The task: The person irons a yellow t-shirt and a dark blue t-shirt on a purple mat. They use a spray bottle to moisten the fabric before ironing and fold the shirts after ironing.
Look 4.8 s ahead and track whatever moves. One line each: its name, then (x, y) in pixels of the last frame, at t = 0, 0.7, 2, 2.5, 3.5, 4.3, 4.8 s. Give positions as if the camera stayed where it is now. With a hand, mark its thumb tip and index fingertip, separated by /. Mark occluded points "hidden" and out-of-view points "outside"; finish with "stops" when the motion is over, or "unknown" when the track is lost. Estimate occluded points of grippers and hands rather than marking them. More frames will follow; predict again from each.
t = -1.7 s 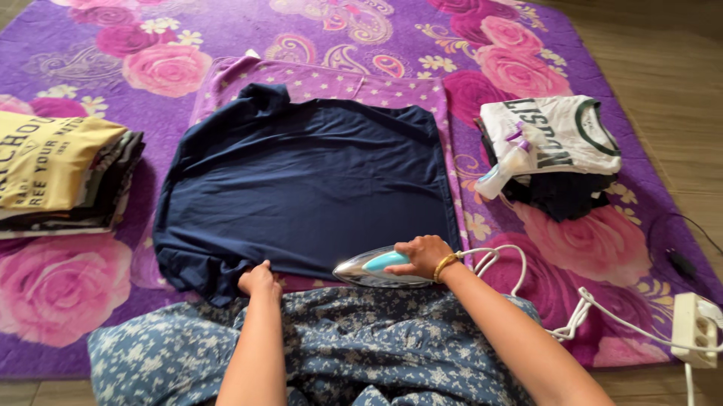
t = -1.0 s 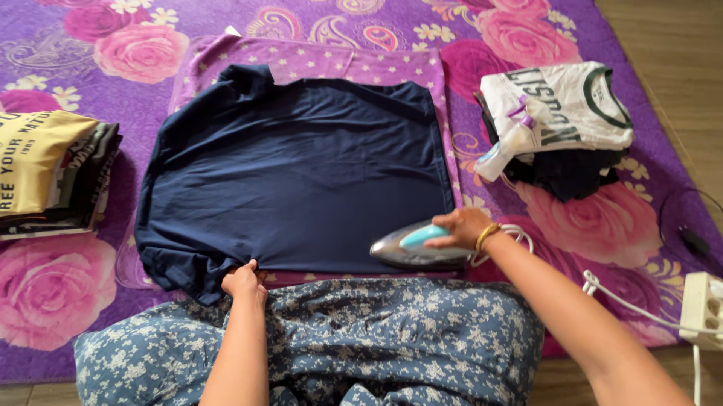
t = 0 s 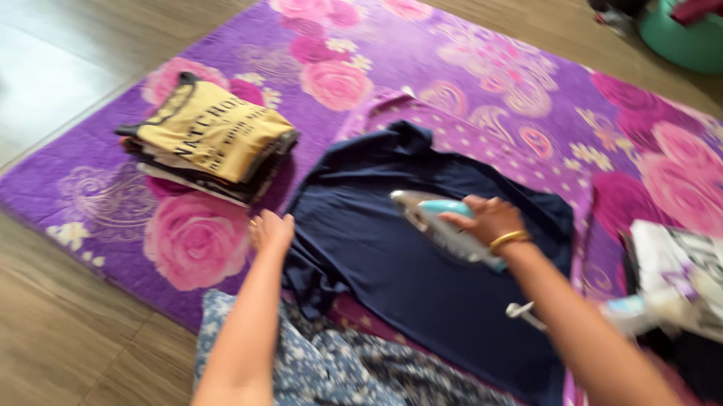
blue and white iron: (446, 226) (337, 258) (333, 228) (383, 307) (331, 218) (349, 180) (359, 184)
dark blue t-shirt: (424, 257) (428, 229) (426, 232) (419, 238) (413, 220) (440, 231) (418, 231)
left hand: (291, 218)/(269, 218) (286, 244)/(283, 244) (284, 240)/(282, 242) (280, 242)/(276, 245) (297, 165)/(296, 168) (320, 161)/(320, 162) (316, 161)/(314, 154)
right hand: (442, 220)/(469, 214) (335, 253)/(362, 245) (324, 216)/(351, 212) (382, 304)/(404, 298) (328, 212)/(353, 206) (343, 164)/(367, 175) (353, 167)/(376, 177)

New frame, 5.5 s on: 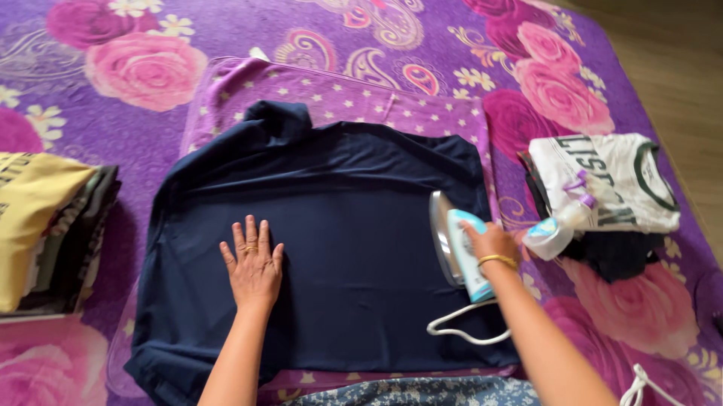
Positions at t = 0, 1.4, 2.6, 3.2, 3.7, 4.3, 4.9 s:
blue and white iron: (459, 246) (340, 320) (520, 301) (542, 318) (552, 311) stops
dark blue t-shirt: (330, 250) (330, 250) (330, 250) (330, 250) (339, 269) (337, 259) (337, 225)
left hand: (280, 247)/(261, 222) (287, 257)/(280, 241) (383, 350)/(386, 321) (391, 382)/(391, 349) (368, 382)/(362, 351) (352, 373)/(347, 349) (218, 304)/(230, 297)
right hand: (459, 222)/(482, 232) (362, 337)/(383, 314) (556, 336)/(575, 327) (526, 328)/(530, 330) (377, 390)/(386, 360) (404, 343)/(401, 339) (496, 292)/(477, 285)

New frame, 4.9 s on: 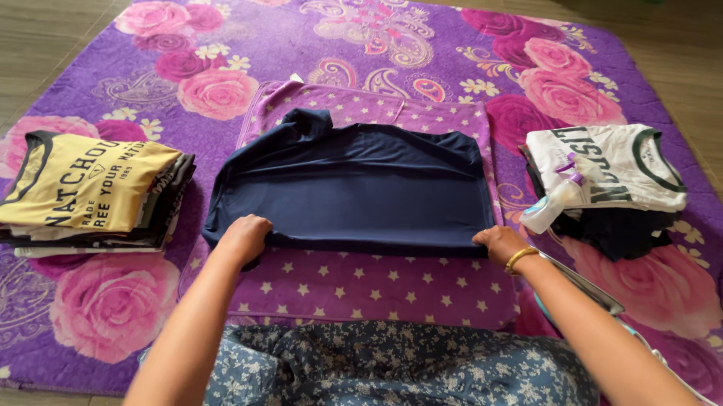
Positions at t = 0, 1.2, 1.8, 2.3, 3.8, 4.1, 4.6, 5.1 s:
dark blue t-shirt: (352, 189) (381, 272) (364, 255) (386, 245) (350, 234) (379, 231) (369, 238) (376, 238)
left hand: (258, 237)/(267, 234) (261, 223)/(258, 223) (228, 220)/(211, 214) (293, 155)/(291, 163) (263, 174)/(247, 177) (249, 206)/(238, 194) (343, 166)/(345, 164) (334, 153)/(333, 150)
right hand: (491, 243)/(475, 239) (483, 258)/(482, 248) (463, 191)/(455, 187) (347, 144)/(352, 137) (297, 116)/(298, 98) (322, 143)/(314, 127) (494, 181)/(481, 178) (487, 163)/(488, 161)

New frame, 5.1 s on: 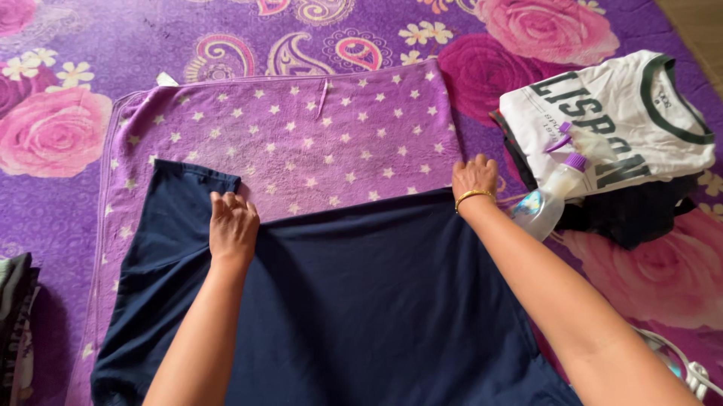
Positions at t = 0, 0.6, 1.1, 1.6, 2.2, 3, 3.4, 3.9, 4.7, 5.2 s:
blue and white iron: (661, 359) (661, 359) (661, 359) (620, 385) (630, 343) (541, 282) (240, 326) (87, 398) outside outside
dark blue t-shirt: (333, 310) (312, 325) (312, 325) (312, 325) (309, 319) (325, 324) (345, 309) (359, 293) (348, 323) (351, 330)
left hand: (246, 215)/(244, 209) (378, 255)/(372, 221) (370, 333)/(356, 299) (377, 370)/(365, 336) (429, 236)/(417, 225) (352, 194)/(348, 195) (180, 260)/(172, 248) (158, 248)/(155, 250) (154, 367)/(142, 374) (149, 380)/(128, 386)
right hand: (461, 174)/(462, 169) (423, 224)/(432, 223) (468, 315)/(459, 304) (558, 361)/(557, 360) (572, 346)/(585, 336) (544, 259)/(554, 245) (295, 243)/(331, 223) (207, 305)/(250, 279) (180, 328)/(230, 298) (169, 334)/(219, 299)

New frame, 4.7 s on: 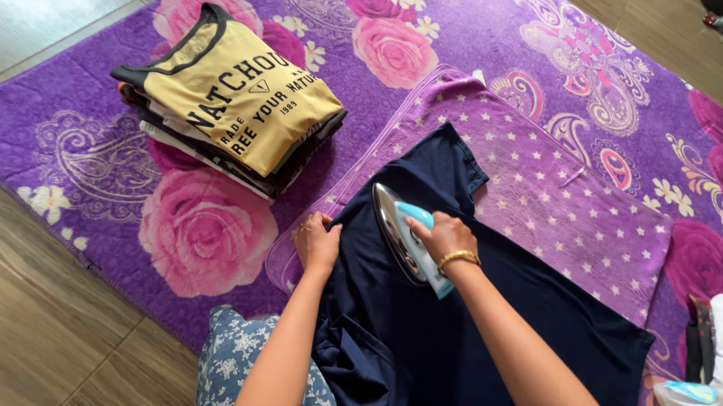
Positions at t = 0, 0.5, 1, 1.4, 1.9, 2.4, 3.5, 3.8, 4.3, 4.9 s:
blue and white iron: (410, 239) (399, 238) (378, 234) (371, 278) (370, 267) (440, 338) (363, 282) (435, 312) (503, 256) (536, 244)
dark blue t-shirt: (458, 314) (457, 320) (458, 319) (459, 311) (456, 315) (448, 311) (451, 319) (440, 315) (439, 306) (426, 299)
left hand: (340, 225)/(328, 222) (328, 230)/(314, 222) (326, 228)/(310, 219) (321, 228)/(303, 218) (325, 231)/(309, 224) (310, 246)/(306, 252) (308, 246)/(300, 248) (306, 240)/(297, 240) (461, 191)/(461, 190) (464, 179)/(467, 177)
right hand: (405, 219)/(433, 228) (393, 216)/(423, 222) (377, 213)/(408, 221) (371, 262)/(403, 262) (370, 250)/(401, 252) (439, 326)/(461, 319) (359, 270)/(390, 265) (430, 303)/(458, 300) (494, 247)/(516, 255) (521, 233)/(538, 249)

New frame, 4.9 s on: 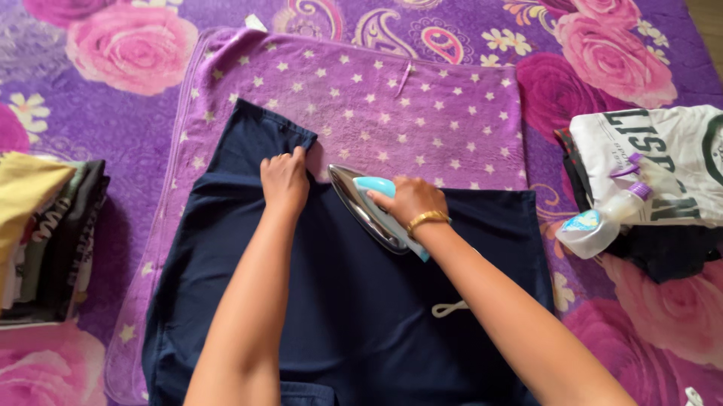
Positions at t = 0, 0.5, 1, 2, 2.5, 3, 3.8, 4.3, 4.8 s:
blue and white iron: (375, 210) (429, 287) (432, 219) (498, 272) (486, 263) (419, 358) (388, 380) (539, 339) (623, 345)
dark blue t-shirt: (345, 293) (328, 296) stops
left hand: (297, 167)/(299, 163) (343, 245)/(329, 217) (344, 245)/(329, 217) (336, 245)/(323, 217) (317, 236)/(310, 223) (305, 280)/(300, 267) (311, 298)/(306, 283) (346, 353)/(336, 336) (414, 392)/(408, 370)
right hand: (368, 198)/(397, 199) (431, 282)/(458, 274) (430, 209)/(455, 207) (501, 249)/(523, 260) (486, 248)/(498, 250) (422, 371)/(440, 338) (384, 389)/(404, 351) (541, 339)/(556, 326) (574, 332)/(592, 330)

